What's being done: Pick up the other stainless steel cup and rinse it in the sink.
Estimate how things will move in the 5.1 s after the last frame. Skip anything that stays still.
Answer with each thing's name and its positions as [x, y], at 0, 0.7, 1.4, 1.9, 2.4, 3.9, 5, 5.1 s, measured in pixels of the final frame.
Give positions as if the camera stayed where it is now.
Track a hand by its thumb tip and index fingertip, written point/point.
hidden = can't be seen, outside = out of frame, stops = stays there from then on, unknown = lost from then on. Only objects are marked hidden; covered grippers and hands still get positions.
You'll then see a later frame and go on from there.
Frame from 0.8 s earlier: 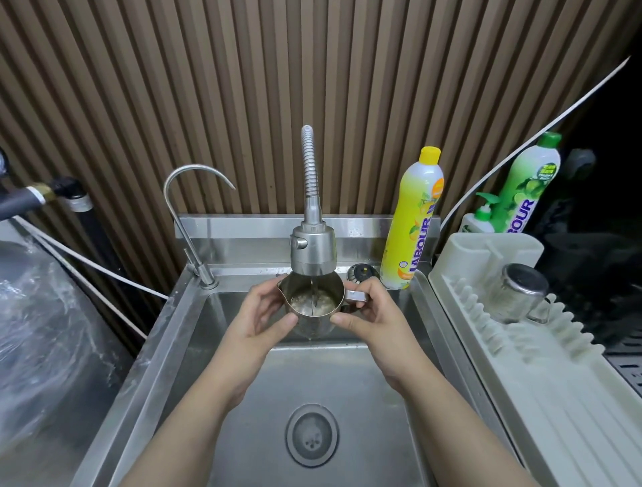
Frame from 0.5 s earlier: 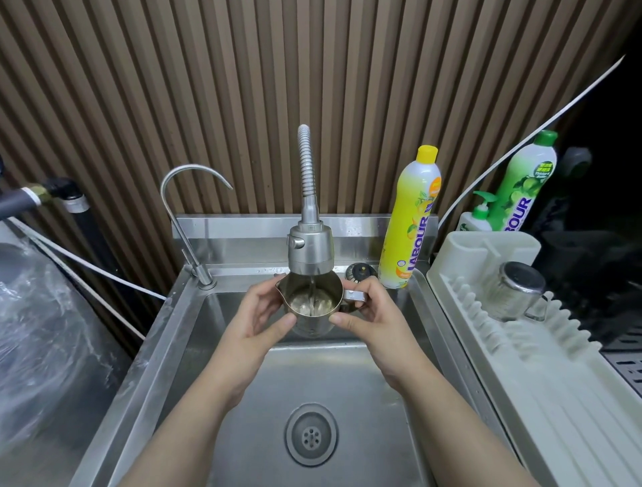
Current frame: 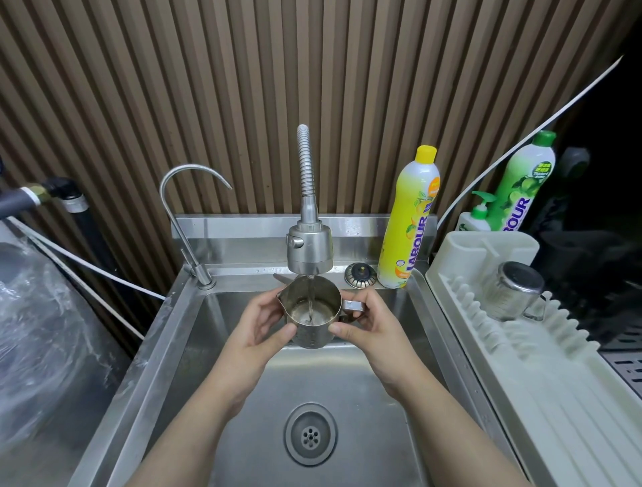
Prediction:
right hand: [327, 328]/[332, 302] [326, 326]/[333, 301] [326, 335]/[341, 322] [328, 334]/[345, 322] [327, 333]/[341, 318] [328, 338]/[347, 328] [327, 335]/[343, 320] [325, 334]/[343, 321]

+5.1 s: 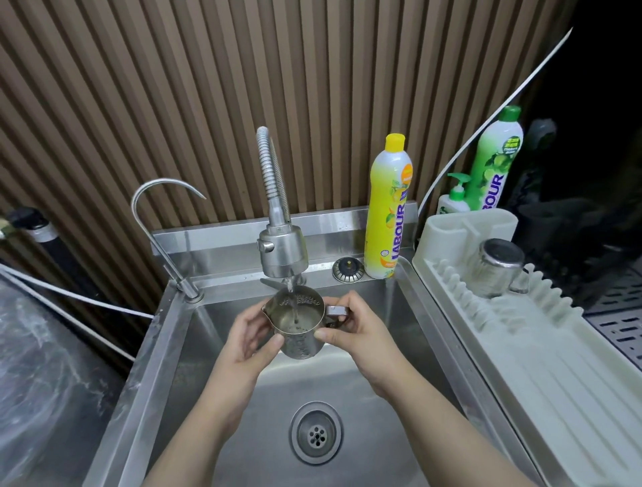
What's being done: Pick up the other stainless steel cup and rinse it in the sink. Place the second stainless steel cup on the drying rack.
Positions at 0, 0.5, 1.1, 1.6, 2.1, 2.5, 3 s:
stainless steel cup with spout and handle: [298, 321] [298, 323] [289, 302] [293, 361] [315, 419] [323, 404] [532, 290]
left hand: [283, 343]/[276, 304] [285, 344]/[276, 306] [275, 316]/[266, 275] [277, 338]/[279, 332] [301, 393]/[315, 406] [323, 373]/[324, 380] [518, 274]/[530, 262]
right hand: [311, 334]/[326, 319] [313, 336]/[323, 319] [310, 309]/[333, 297] [305, 334]/[329, 335] [321, 388]/[332, 386] [330, 412]/[337, 378] [555, 297]/[552, 277]

